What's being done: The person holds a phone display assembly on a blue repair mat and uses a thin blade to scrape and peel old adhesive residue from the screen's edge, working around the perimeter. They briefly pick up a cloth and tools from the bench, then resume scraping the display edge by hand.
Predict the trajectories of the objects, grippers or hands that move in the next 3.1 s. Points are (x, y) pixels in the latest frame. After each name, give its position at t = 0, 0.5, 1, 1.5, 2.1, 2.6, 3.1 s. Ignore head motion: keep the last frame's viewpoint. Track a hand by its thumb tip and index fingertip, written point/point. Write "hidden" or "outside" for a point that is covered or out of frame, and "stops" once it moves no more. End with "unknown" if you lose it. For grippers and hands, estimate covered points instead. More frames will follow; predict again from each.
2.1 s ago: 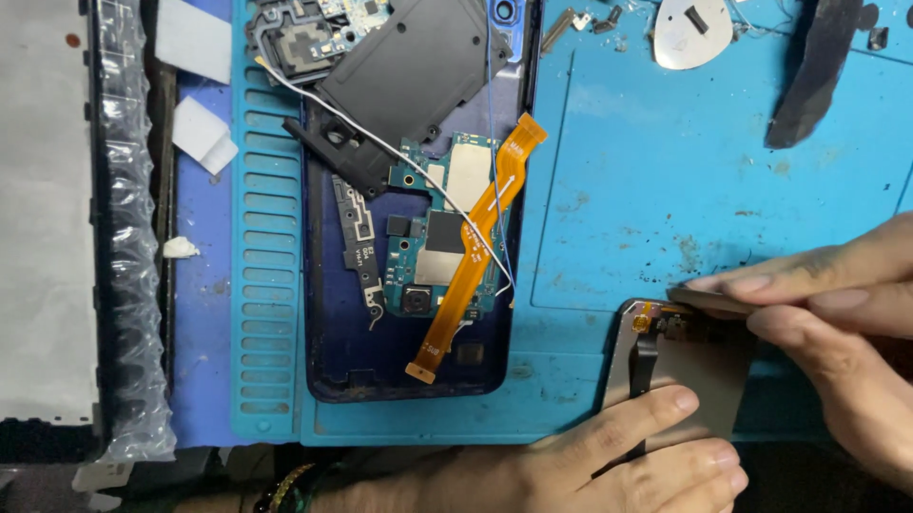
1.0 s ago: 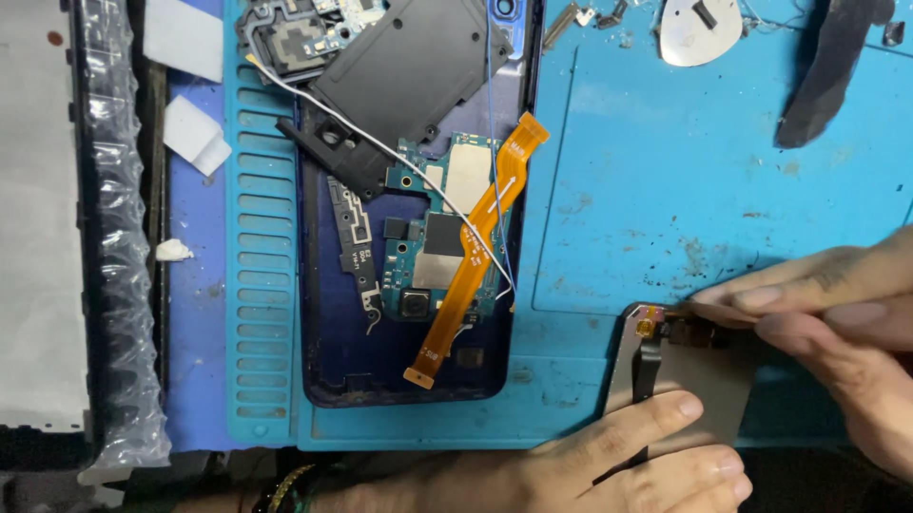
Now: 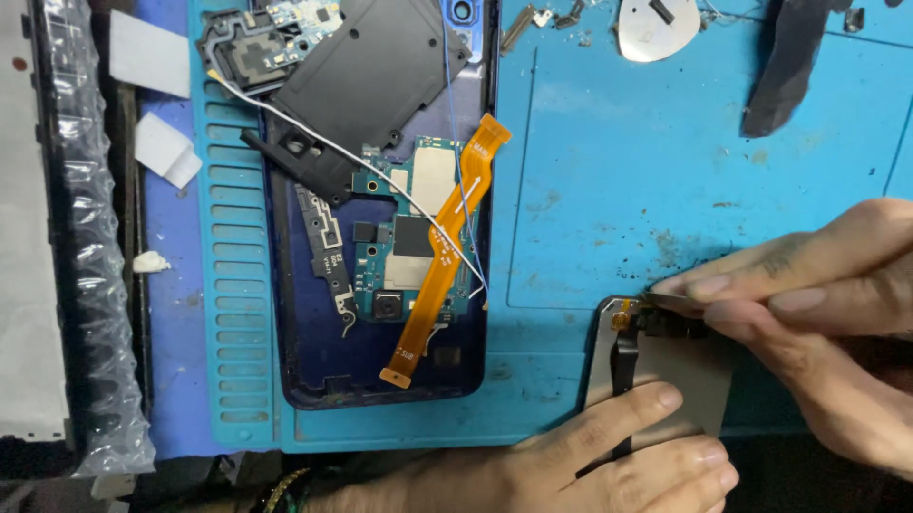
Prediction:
thin metal blade: (682, 305) (720, 302) (729, 304) (739, 305) (728, 305) (734, 307) (740, 308)
right hand: (755, 317)/(760, 304) (750, 337)/(718, 332) unknown

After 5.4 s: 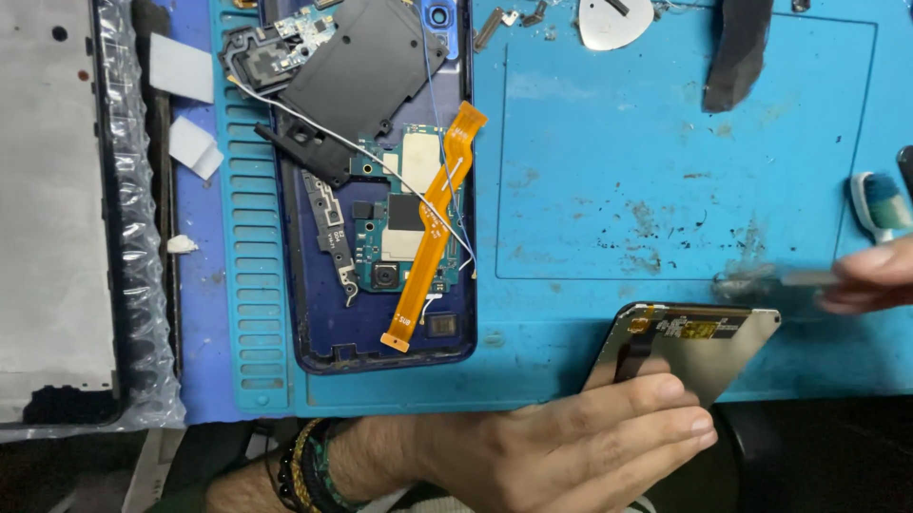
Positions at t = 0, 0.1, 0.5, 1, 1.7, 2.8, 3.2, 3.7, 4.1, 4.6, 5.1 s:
phone display panel: (673, 370) (666, 357) (648, 343) (650, 349) (645, 341) stops
thin metal blade: hidden (774, 282) (719, 280) (712, 298) (708, 290) (690, 288) (649, 276) (681, 278) (682, 279) (669, 276) (667, 277)
left hand: (651, 407)/(705, 429) (661, 438)/(711, 441) (645, 426)/(710, 437) (643, 435)/(706, 442) (660, 450)/(701, 425) (654, 446)/(703, 429) (631, 421)/(699, 424) (654, 452)/(692, 431) (659, 458)/(692, 429) (659, 456)/(687, 427) (652, 457)/(697, 435)

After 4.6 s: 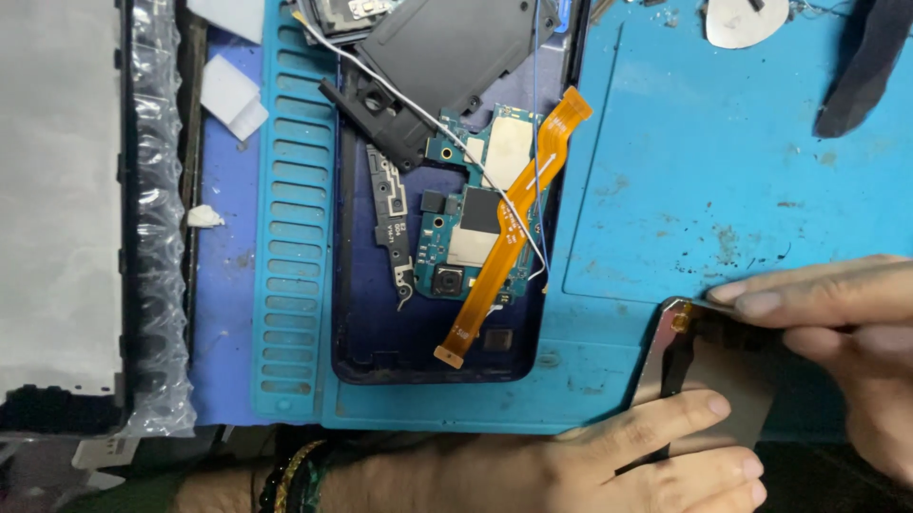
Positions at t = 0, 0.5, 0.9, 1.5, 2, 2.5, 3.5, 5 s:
thin metal blade: (730, 311) (724, 310) (714, 312) (723, 306) (722, 306) (703, 313) (704, 318) (710, 311)
left hand: (714, 506)/(761, 486) (708, 508)/(773, 496) (709, 505)/(770, 490) (716, 493)/(772, 483) (711, 502)/(759, 489) (693, 487)/(758, 491) (707, 499)/(760, 486) (704, 488)/(765, 500)
right hand: (832, 313)/(802, 309) (811, 310)/(761, 317) (789, 306)/(752, 318) (798, 301)/(745, 308) (814, 290)/(761, 307) (775, 313)/(781, 331) (784, 321)/(762, 340) (773, 311)/(746, 314)

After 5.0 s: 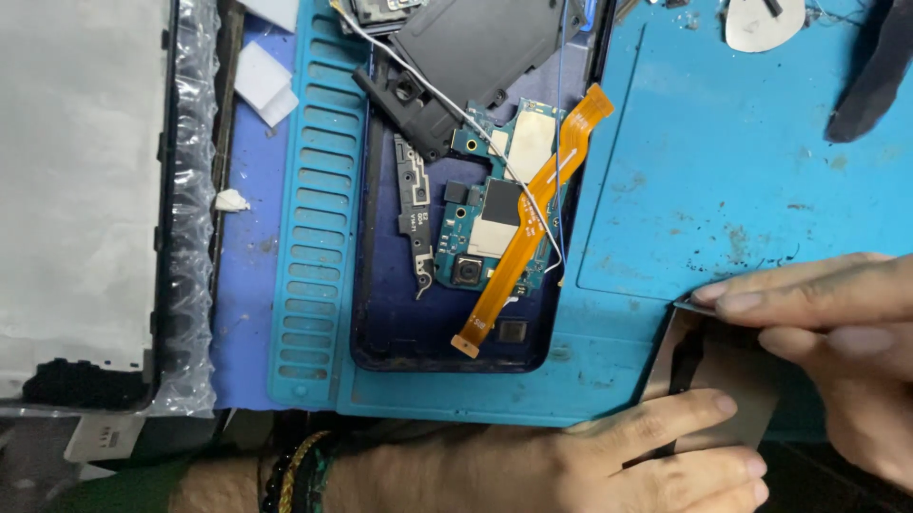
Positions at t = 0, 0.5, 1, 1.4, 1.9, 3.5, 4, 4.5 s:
thin metal blade: (710, 311) (732, 310) (721, 304) (708, 316) (722, 308) (711, 302) (714, 306) hidden
right hand: (772, 312)/(746, 315) (781, 313)/(766, 310) (794, 324)/(835, 304) (786, 321)/(790, 327) (802, 327)/(832, 309) (769, 325)/(793, 317) (766, 306)/(741, 307) unknown

